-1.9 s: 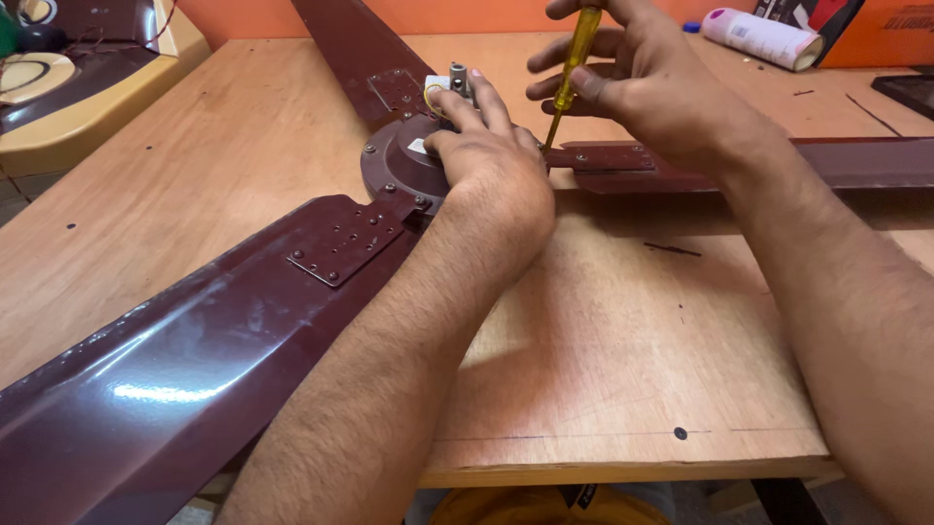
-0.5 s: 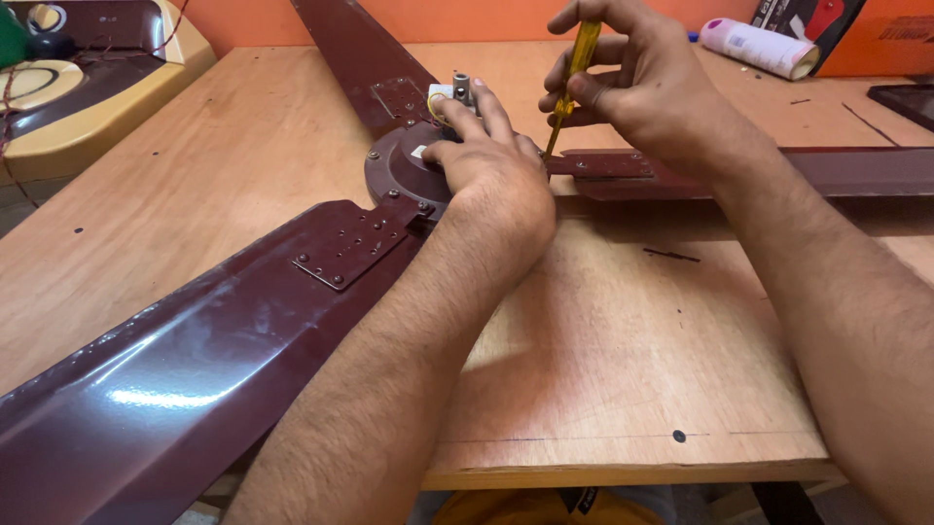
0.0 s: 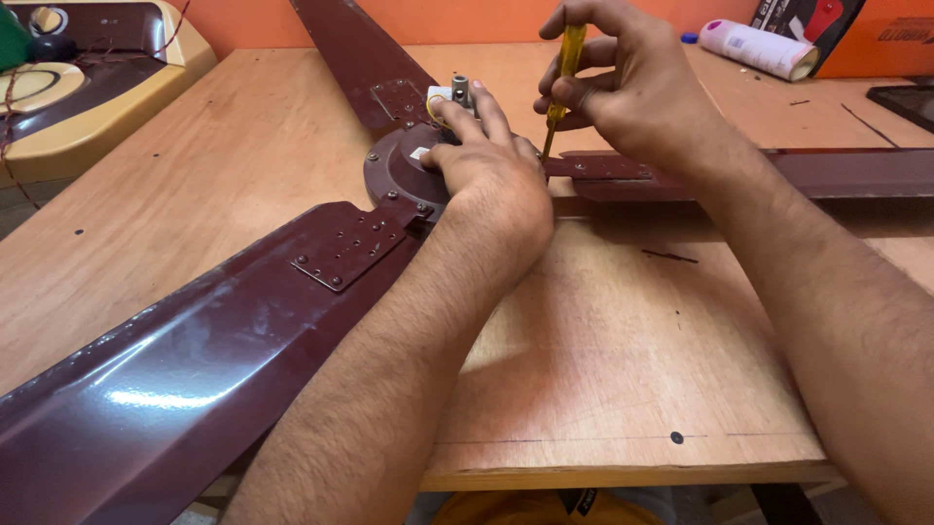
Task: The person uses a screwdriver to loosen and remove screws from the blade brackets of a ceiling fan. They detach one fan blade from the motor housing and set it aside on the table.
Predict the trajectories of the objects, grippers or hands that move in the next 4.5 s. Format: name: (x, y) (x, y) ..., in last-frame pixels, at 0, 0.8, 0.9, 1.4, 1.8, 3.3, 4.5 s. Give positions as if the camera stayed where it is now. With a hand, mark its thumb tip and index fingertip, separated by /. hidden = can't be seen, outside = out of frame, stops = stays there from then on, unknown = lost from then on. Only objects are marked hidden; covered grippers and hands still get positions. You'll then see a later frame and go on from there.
yellow-handled screwdriver: (563, 82) (559, 82) (561, 83) (566, 83) (561, 84) (570, 77) (590, 42)
left hand: (503, 258)/(508, 136) (505, 252)/(508, 134) (503, 253)/(508, 136) (505, 249)/(505, 135) (506, 247)/(505, 133) (515, 230)/(507, 127) (578, 132)/(586, 116)
right hand: (556, 85)/(547, 35) (550, 84)/(549, 31) (549, 84)/(550, 29) (554, 82)/(525, 23) (553, 87)/(539, 38) (548, 92)/(556, 14) (564, 94)/(586, 18)

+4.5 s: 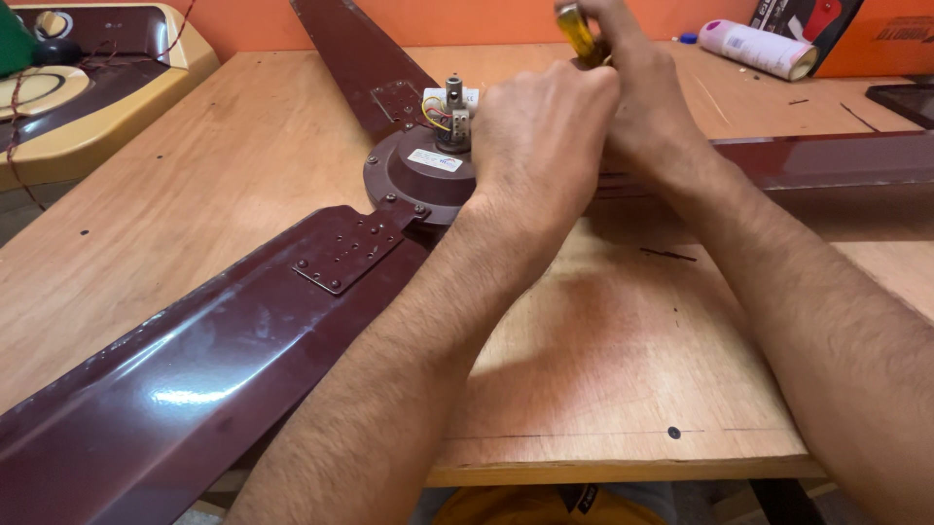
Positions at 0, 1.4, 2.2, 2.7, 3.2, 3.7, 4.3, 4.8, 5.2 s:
yellow-handled screwdriver: (584, 41) (568, 181) (574, 177) (596, 198) (594, 202) (586, 184) (591, 173) (588, 182) (581, 179)
maroon three-blade ceiling fan: (450, 166) (443, 184) (451, 169) (474, 188) stops
left hand: (573, 130)/(580, 114) (683, 324)/(663, 332) (491, 357)/(379, 263) (451, 368)/(364, 285) (426, 356)/(360, 279) (479, 404)/(432, 300) (458, 394)/(439, 314) (430, 372)/(381, 288) (439, 378)/(412, 294)
right hand: (559, 92)/(580, 17) (542, 220)/(550, 166) (571, 208)/(557, 145) (585, 254)/(591, 210) (578, 260)/(593, 213) (590, 226)/(591, 173) (593, 207)/(588, 165) (593, 224)/(591, 189) (593, 211)/(588, 181)

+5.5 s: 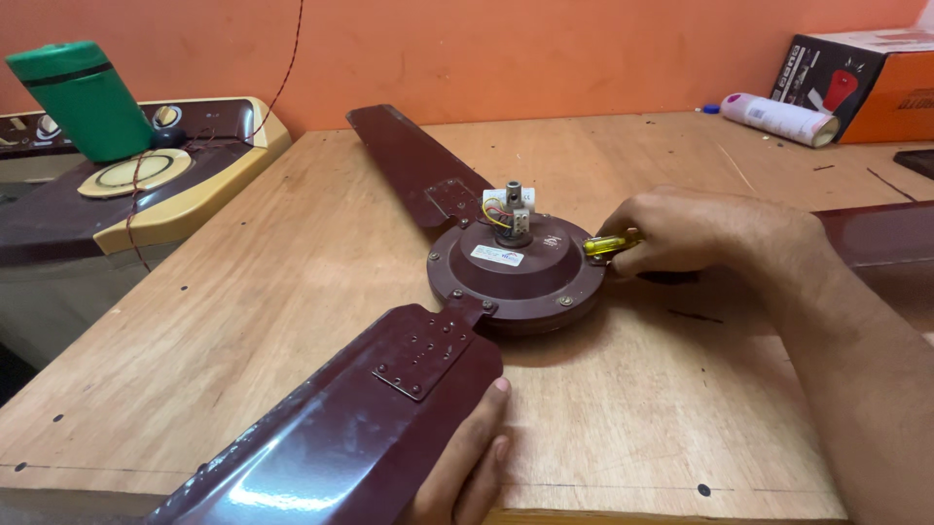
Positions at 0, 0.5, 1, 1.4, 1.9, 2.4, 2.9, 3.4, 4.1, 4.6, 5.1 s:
yellow-handled screwdriver: (610, 244) (607, 246) (589, 240) (585, 238) (584, 236) (583, 220) (612, 212) (609, 137) (604, 164) (590, 171) (587, 175)
maroon three-blade ceiling fan: (515, 262) (516, 261) (500, 255) (494, 255) (492, 252) (485, 248) (482, 245) (477, 244) (486, 246) stops
left hand: (492, 433)/(497, 378) (493, 435)/(502, 374) (490, 437)/(481, 355) (490, 427)/(441, 343) (492, 447)/(447, 355) (605, 427)/(557, 327) (587, 247)/(564, 181) (564, 256)/(546, 227) (533, 325)/(536, 264) stops
right hand: (615, 273)/(612, 244) (619, 272)/(613, 249) (600, 265)/(592, 240) (596, 264)/(591, 233) (586, 258)/(583, 229) (584, 253)/(578, 219) (581, 248)/(572, 219) (582, 140)/(593, 128) (594, 137)/(601, 117) (590, 140)/(595, 119) (590, 145)/(580, 126)

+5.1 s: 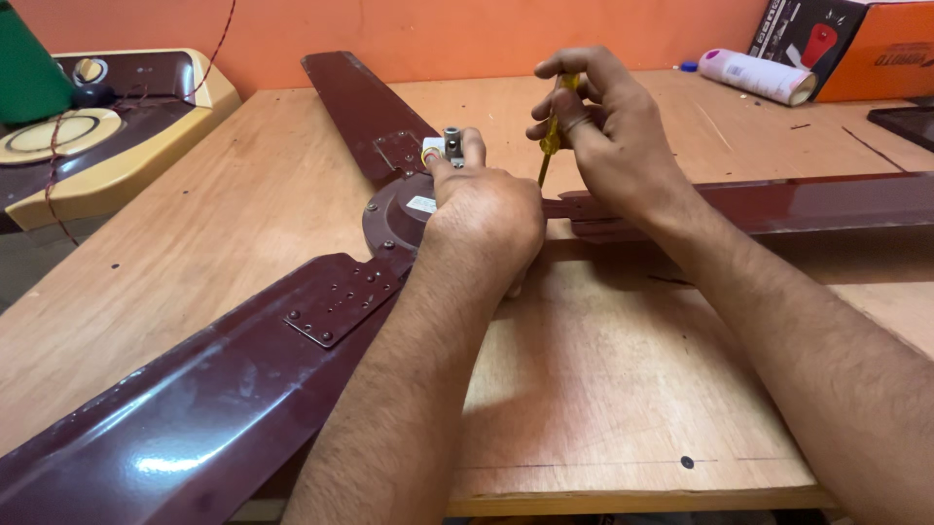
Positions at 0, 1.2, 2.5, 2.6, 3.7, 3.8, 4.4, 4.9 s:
yellow-handled screwdriver: (555, 130) (568, 118) (562, 131) (563, 130) (567, 139) (563, 148) stops
left hand: (499, 293)/(502, 224) (510, 256)/(512, 217) (513, 246)/(520, 216) (512, 247)/(519, 216) (515, 236)/(513, 217) (516, 241)/(514, 217) (519, 249)/(517, 217) (518, 254)/(516, 217)
right hand: (557, 95)/(546, 73) (550, 124)/(580, 65) (552, 137)/(572, 84) (550, 133)/(572, 82) (553, 85)/(581, 85) (554, 73)/(585, 89) (558, 64)/(596, 103) (546, 71)/(593, 105)

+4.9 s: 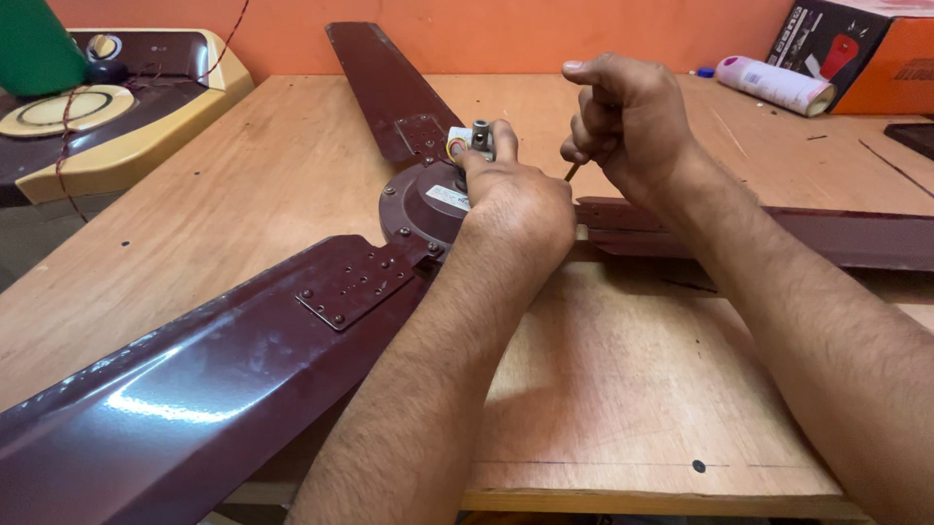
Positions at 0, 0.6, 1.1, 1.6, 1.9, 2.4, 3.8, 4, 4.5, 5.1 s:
yellow-handled screwdriver: (587, 149) (587, 150) (590, 150) (581, 116) (576, 114) (579, 116) (567, 113) stops
left hand: (538, 249)/(536, 212) (532, 259)/(537, 214) (543, 247)/(539, 213) (535, 225)/(533, 211) (535, 231)/(537, 210) (531, 234)/(531, 210) (534, 227)/(536, 206) (535, 225)/(536, 209) (517, 265)/(535, 203) (520, 253)/(533, 203)
right hand: (579, 64)/(624, 101) (578, 70)/(629, 107) (589, 54)/(641, 104) (555, 111)/(582, 62) (547, 127)/(582, 48) (549, 128)/(585, 52) (551, 130)/(560, 48) (554, 129)/(561, 50) (560, 124)/(562, 55) (555, 128)/(572, 49)

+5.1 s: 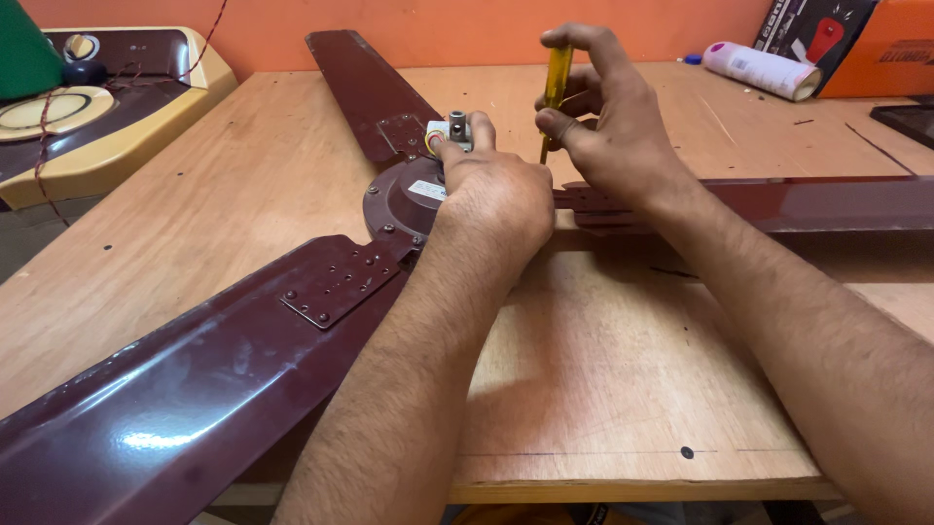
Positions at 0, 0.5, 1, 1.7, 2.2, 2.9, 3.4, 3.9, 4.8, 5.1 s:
left hand: (508, 246)/(520, 196) (513, 228)/(518, 201) (513, 277)/(510, 108) (522, 279)/(498, 166) stops
right hand: (539, 119)/(553, 39) (541, 109)/(549, 38) (555, 104)/(561, 34) (540, 104)/(554, 43) (550, 98)/(550, 30) (552, 87)/(562, 42) (556, 87)/(568, 45) (561, 85)/(554, 41) (550, 95)/(555, 46) (548, 95)/(555, 48)

